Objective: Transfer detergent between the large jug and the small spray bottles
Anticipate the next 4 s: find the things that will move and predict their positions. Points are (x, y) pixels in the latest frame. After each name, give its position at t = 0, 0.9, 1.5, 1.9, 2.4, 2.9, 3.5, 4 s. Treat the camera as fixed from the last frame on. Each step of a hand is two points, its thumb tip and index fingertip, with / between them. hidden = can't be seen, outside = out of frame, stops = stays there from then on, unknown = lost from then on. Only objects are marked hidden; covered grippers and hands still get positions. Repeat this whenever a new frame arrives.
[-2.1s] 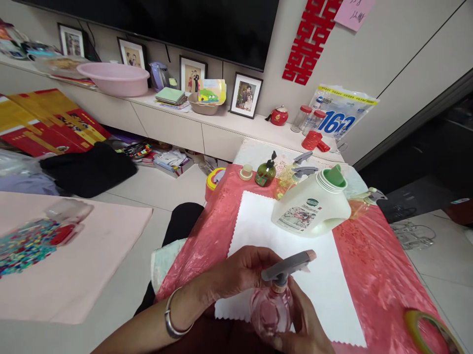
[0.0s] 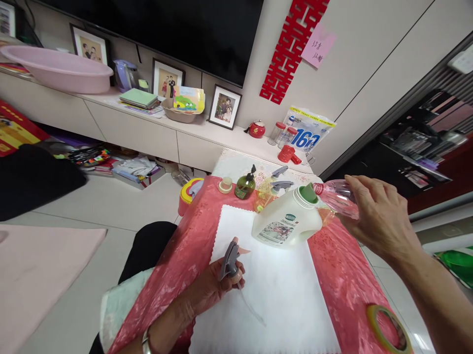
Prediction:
clear pink spray bottle: (340, 198) (341, 194) (340, 192) (341, 190) (340, 186) stops
right hand: (341, 204)/(346, 180) (352, 201)/(348, 177) (354, 199)/(348, 176) (359, 198)/(348, 175) (358, 193)/(348, 171) (359, 186)/(349, 167) (361, 186)/(346, 166) (356, 192)/(348, 171)

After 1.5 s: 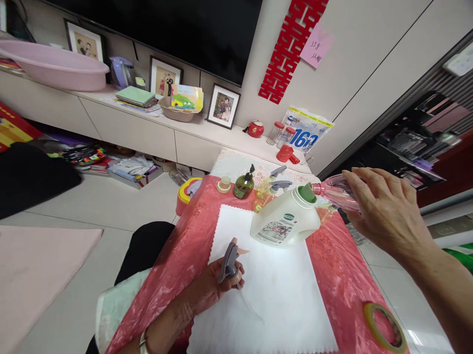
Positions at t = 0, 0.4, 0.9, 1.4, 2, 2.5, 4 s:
clear pink spray bottle: (338, 192) (339, 190) (339, 186) (340, 183) (340, 182) (340, 186) (280, 303)
grey spray head with pink trigger: (230, 261) (229, 260) (229, 261) (229, 261) (229, 261) (228, 261) (211, 235)
left hand: (237, 282)/(243, 254) (238, 282)/(243, 257) (238, 284)/(242, 257) (235, 285)/(241, 258) (238, 284)/(242, 253) (236, 285)/(241, 257) (222, 250)/(218, 241)
right hand: (352, 198)/(347, 176) (357, 197)/(346, 174) (357, 192)/(346, 170) (358, 186)/(348, 167) (360, 186)/(344, 166) (355, 192)/(347, 171) (280, 316)/(284, 280)

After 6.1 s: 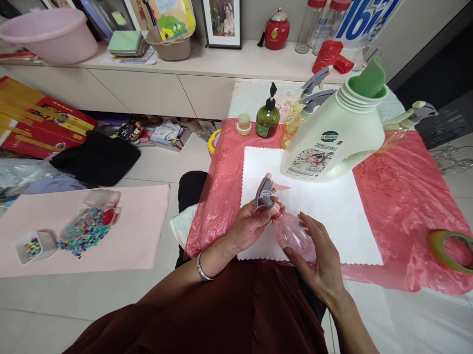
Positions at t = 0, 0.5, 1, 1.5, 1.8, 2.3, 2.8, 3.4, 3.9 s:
clear pink spray bottle: (293, 234) (290, 234) (287, 236) (281, 239) (280, 241) (281, 242) (284, 255) (276, 224) (278, 225)
grey spray head with pink trigger: (265, 193) (262, 193) (267, 193) (266, 194) (266, 203) (264, 202) (273, 190) (248, 175) (245, 176)
left hand: (276, 213)/(276, 201) (276, 210)/(273, 201) (275, 211)/(273, 202) (274, 211)/(271, 201) (271, 207)/(270, 205) (272, 207)/(272, 201) (271, 207)/(280, 205) (252, 189)/(253, 193) (254, 191)/(256, 190)
right hand: (290, 244)/(301, 215) (286, 243)/(299, 214) (286, 243)/(294, 216) (283, 247)/(289, 218) (282, 244)/(289, 217) (280, 245)/(288, 218) (299, 233)/(269, 240) (276, 247)/(301, 214) (290, 245)/(298, 213)

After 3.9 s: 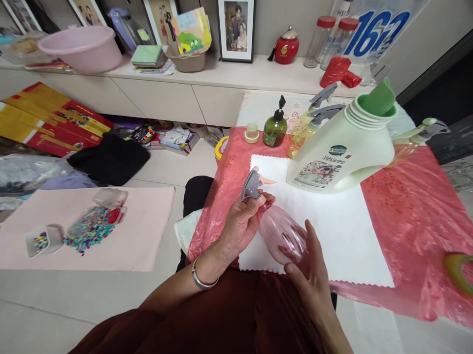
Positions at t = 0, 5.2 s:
clear pink spray bottle: (283, 236) (273, 143)
grey spray head with pink trigger: (252, 185) (278, 114)
clear yellow-green spray bottle: (401, 152) (441, 203)
grey spray head with green trigger: (434, 129) outside
left hand: (261, 201)/(262, 199) (266, 208)/(273, 207)
right hand: (295, 258)/(304, 225) (396, 207)/(403, 189)

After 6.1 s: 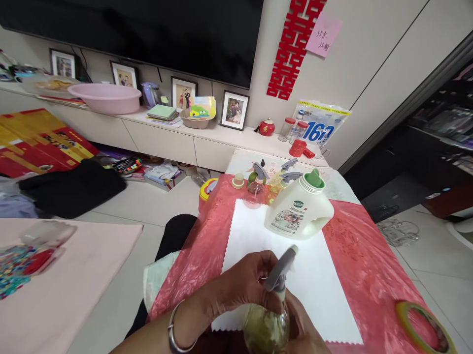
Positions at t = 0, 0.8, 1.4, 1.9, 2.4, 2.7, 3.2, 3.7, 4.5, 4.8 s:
clear yellow-green spray bottle: (266, 327) (304, 304) (361, 202) (346, 183) (341, 180) (340, 178) (339, 176) (339, 170) (342, 178) (358, 230)
grey spray head with green trigger: (282, 269) (229, 209) (234, 230) (237, 231) (238, 234) (238, 234) (238, 234) (237, 234) (239, 234) (235, 228)
left hand: (289, 323)/(284, 283) (234, 221)/(244, 217) (241, 240)/(246, 232) (241, 239)/(247, 235) (243, 245)/(250, 237) (243, 245)/(250, 237) (243, 246)/(250, 238) (243, 246)/(250, 238) (243, 245)/(250, 237) (241, 235)/(246, 230)
right hand: outside/(267, 285) (300, 329)/(298, 277) (349, 209)/(365, 182) (350, 190)/(350, 164) (356, 188)/(344, 163) (360, 186)/(343, 162) (360, 183)/(340, 163) (365, 173)/(336, 160) (362, 182)/(347, 161) (343, 232)/(353, 203)

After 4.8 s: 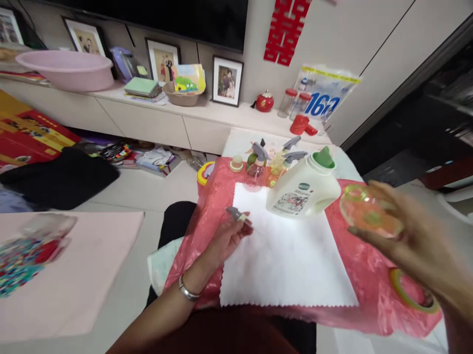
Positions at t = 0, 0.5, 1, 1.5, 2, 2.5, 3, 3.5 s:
clear yellow-green spray bottle: (370, 212) (299, 255) (284, 260) (282, 265) (282, 265) (282, 267) (277, 276) (273, 280)
grey spray head with green trigger: (236, 214) (232, 209) (253, 222) (254, 224) (256, 223) (259, 227) stops
left hand: (243, 221)/(247, 215) (241, 213)/(243, 210) (268, 236)/(267, 223) (269, 240)/(270, 231) (269, 241)/(271, 232) (272, 245)/(274, 237) (274, 248)/(279, 241) (269, 245)/(274, 239)
right hand: (353, 216)/(365, 184) (296, 263)/(301, 236) (279, 267)/(290, 237) (275, 273)/(288, 245) (274, 272)/(288, 244) (274, 273)/(289, 246) (285, 277)/(278, 251) (293, 255)/(266, 257)

